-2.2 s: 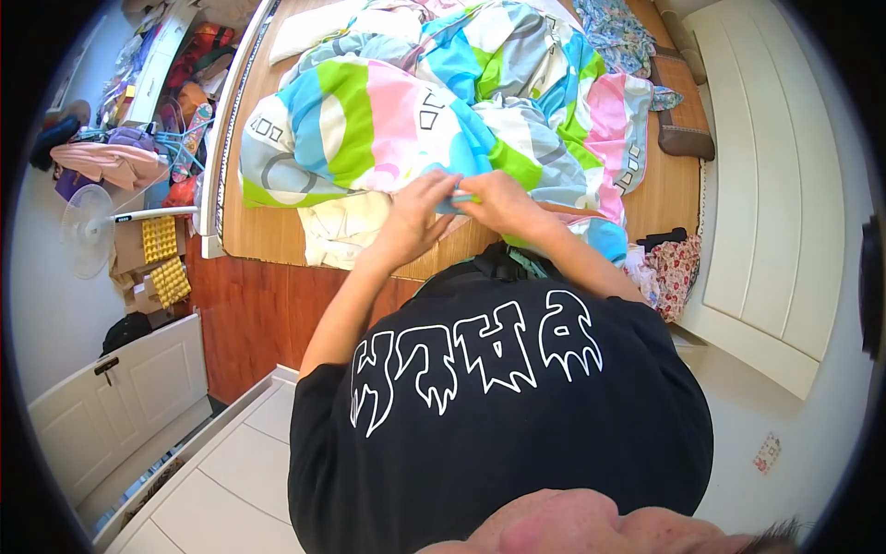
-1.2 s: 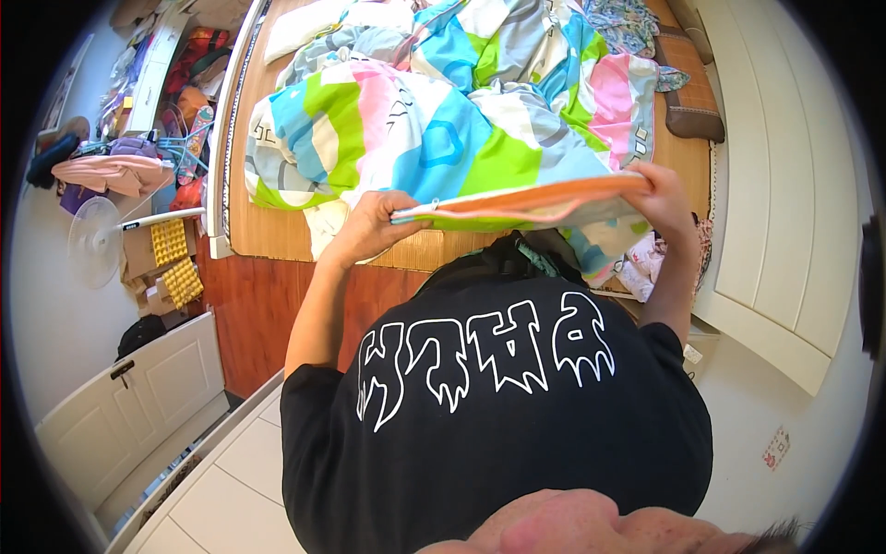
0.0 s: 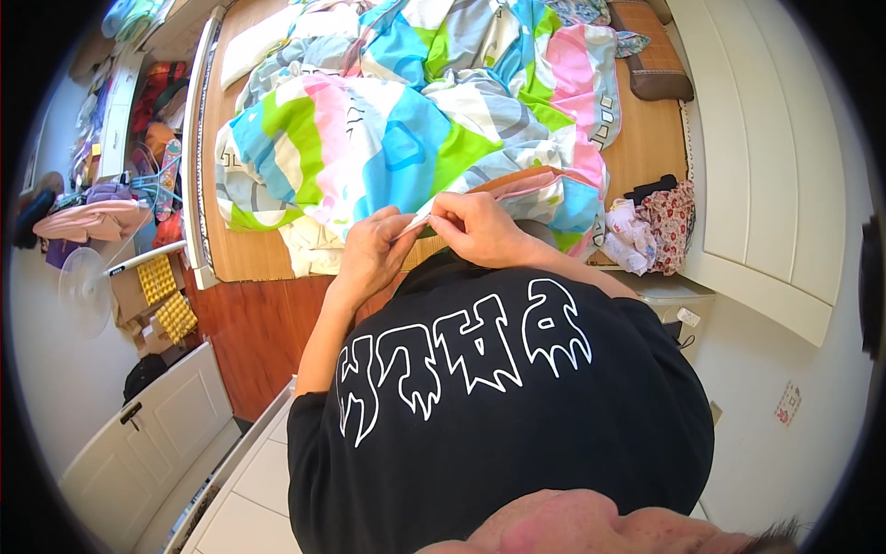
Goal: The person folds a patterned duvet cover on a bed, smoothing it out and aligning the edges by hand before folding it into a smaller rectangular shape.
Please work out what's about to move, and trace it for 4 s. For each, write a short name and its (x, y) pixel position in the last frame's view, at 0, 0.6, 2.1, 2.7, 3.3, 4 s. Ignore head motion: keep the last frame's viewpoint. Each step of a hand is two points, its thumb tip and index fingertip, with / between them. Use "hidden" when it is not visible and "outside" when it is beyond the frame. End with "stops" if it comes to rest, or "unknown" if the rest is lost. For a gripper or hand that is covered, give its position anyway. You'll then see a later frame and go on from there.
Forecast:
colorful patterned duvet: (422, 125) (437, 123) (397, 117) (383, 135) (365, 135) (331, 151)
left hand: (419, 229)/(420, 221) (313, 218)/(317, 212) (349, 179)/(343, 165) (352, 269)/(341, 253) (421, 204)/(411, 182) (319, 188)/(318, 182)
right hand: (436, 217)/(445, 219) (598, 184)/(604, 191) (756, 170)/(766, 152) (655, 118)/(649, 106) (459, 188)/(446, 177) (538, 204)/(524, 171)

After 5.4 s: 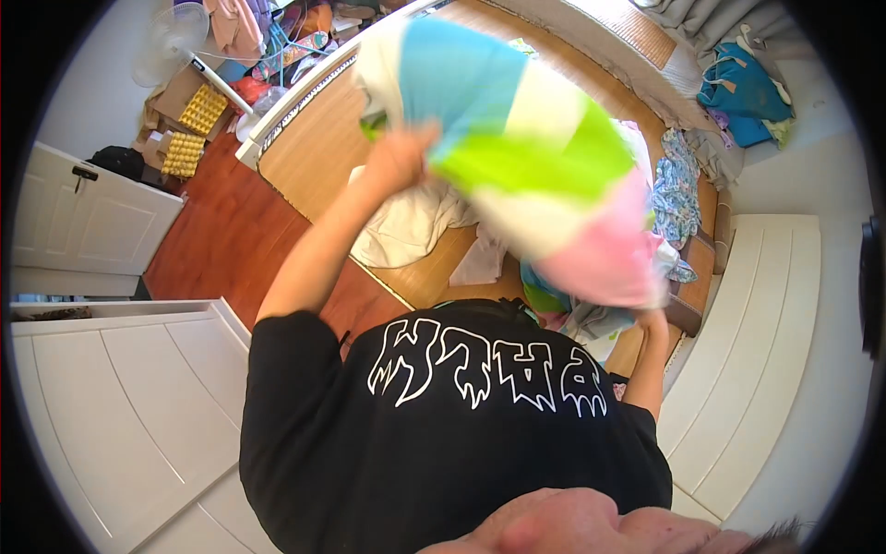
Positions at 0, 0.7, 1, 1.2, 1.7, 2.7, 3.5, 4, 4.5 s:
colorful patterned duvet: (519, 166) (477, 206) (450, 163) (451, 175) (503, 164) (421, 150) (499, 150) (491, 173) (487, 181)
left hand: (429, 159)/(431, 135) (319, 192)/(316, 191) (268, 65)/(278, 61) (259, 89)/(245, 83) (376, 190)/(365, 162) (265, 139)/(268, 135) (422, 207)/(429, 159) (359, 195)/(378, 187) (338, 151)/(350, 141)
right hand: (634, 292)/(640, 273) (618, 339)/(611, 333) (667, 307)/(669, 284) (665, 287)/(667, 278) (634, 255)/(630, 245) (534, 271)/(542, 256) (489, 205)/(485, 208) (488, 297)/(485, 280) (494, 303)/(516, 267)

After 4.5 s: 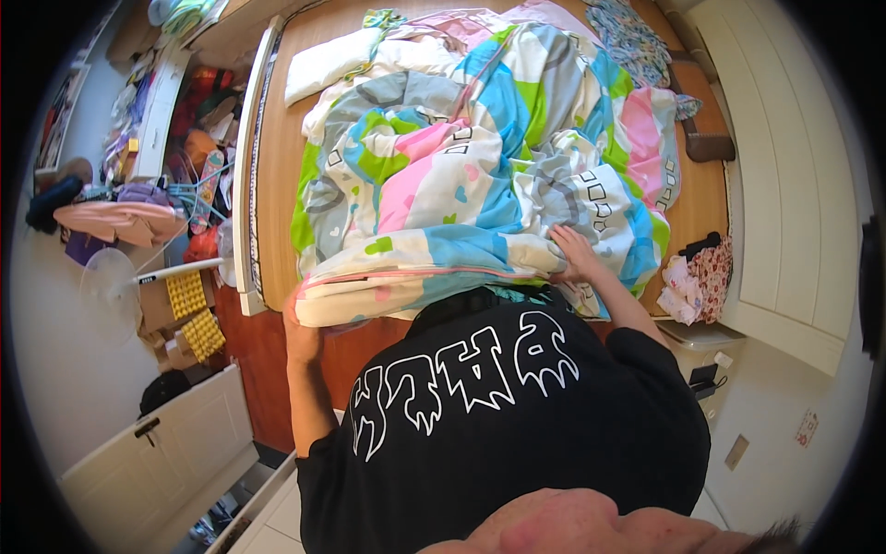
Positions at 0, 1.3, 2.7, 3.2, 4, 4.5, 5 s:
colorful patterned duvet: (471, 187) (479, 182) (472, 195) (452, 137) (467, 180) (476, 201) (449, 184)
left hand: (321, 300)/(321, 274) (405, 343)/(404, 333) (408, 345)/(409, 329) (266, 133)/(253, 133) (393, 317)/(389, 304) (413, 309)/(416, 278) (415, 286)/(406, 268)
right hand: (555, 277)/(552, 231) (596, 308)/(600, 301) (644, 315)/(650, 303) (717, 126)/(723, 106) (679, 273)/(679, 258) (803, 245)/(817, 240) (553, 261)/(549, 209)

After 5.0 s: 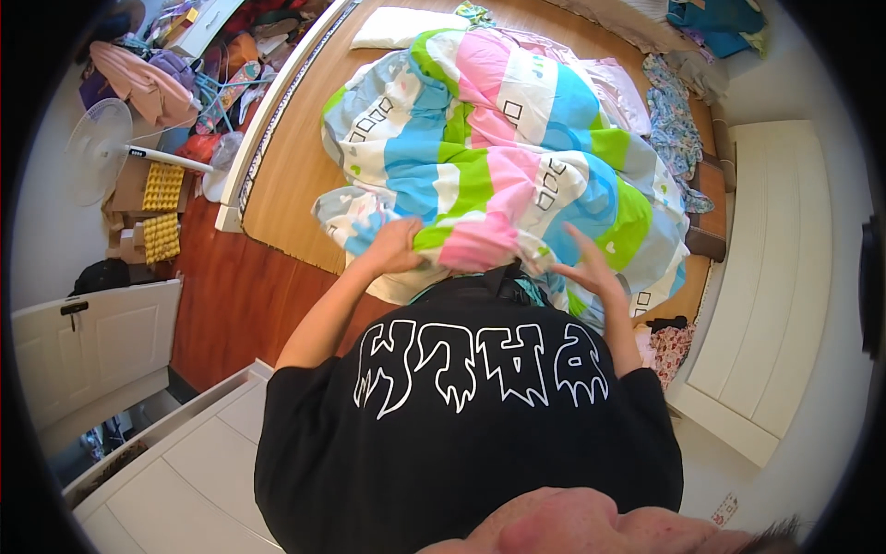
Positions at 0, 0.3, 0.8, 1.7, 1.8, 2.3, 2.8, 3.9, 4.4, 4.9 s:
colorful patterned duvet: (498, 173) (500, 166) (499, 162) (453, 183) (461, 184) (469, 182) (500, 198) (496, 139) (511, 182) (508, 235)
left hand: (427, 253)/(425, 233) (464, 229)/(464, 205) (480, 246)/(494, 193) (212, 262)/(199, 258) (238, 250)/(226, 250) (255, 209)/(244, 207) (317, 259)/(311, 244) (319, 59)/(307, 56) (313, 231)/(316, 221) (271, 229)/(274, 219)
right hand: (556, 279)/(568, 233) (502, 244)/(495, 223) (571, 263)/(565, 246) (530, 295)/(516, 276) (544, 306)/(535, 290) (544, 308)/(548, 273) (619, 272)/(624, 260) (701, 161)/(709, 148) (664, 323)/(661, 308) (704, 336)/(702, 321)

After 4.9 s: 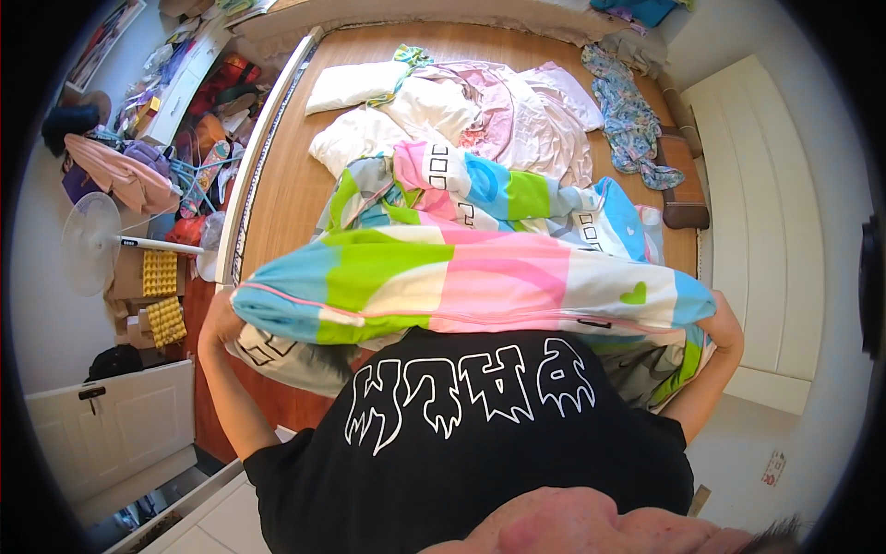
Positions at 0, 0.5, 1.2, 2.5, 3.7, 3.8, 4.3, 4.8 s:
colorful patterned duvet: (478, 263) (486, 133) (481, 162) (487, 161) (501, 168) (492, 171) (484, 154) (493, 169)
left hand: (257, 302)/(259, 292) (280, 41)/(264, 24) (388, 317)/(380, 308) (373, 155)/(382, 154) (349, 218)/(360, 215) (362, 211)/(374, 206) (406, 258)/(426, 271) (373, 172)/(388, 161)
right hand: (690, 309)/(686, 294) (690, 68)/(704, 52) (517, 236)/(514, 249) (519, 234)/(517, 231) (500, 264)/(503, 221) (455, 252)/(458, 205) (514, 152)/(498, 137) (562, 200)/(541, 189)

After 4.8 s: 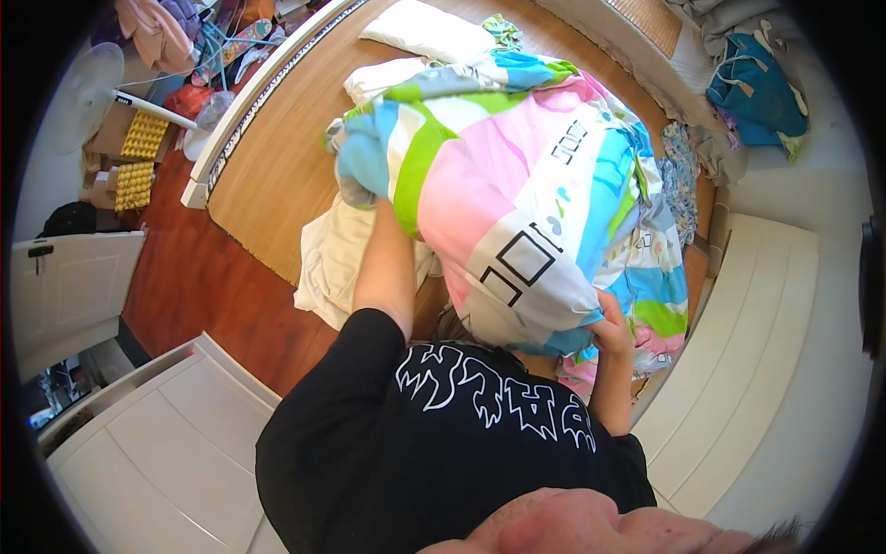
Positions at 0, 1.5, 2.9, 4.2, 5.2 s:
colorful patterned duvet: (526, 208) (483, 194) (506, 201) (544, 212) (536, 210)
left hand: (401, 148)/(423, 141) (389, 262)/(378, 272) (425, 250)/(417, 241) (493, 197)/(493, 201) (515, 290)/(527, 259)
right hand: (585, 316)/(570, 287) (507, 316)/(503, 320) (567, 234)/(572, 216) (658, 296)/(655, 288) (555, 277)/(563, 263)

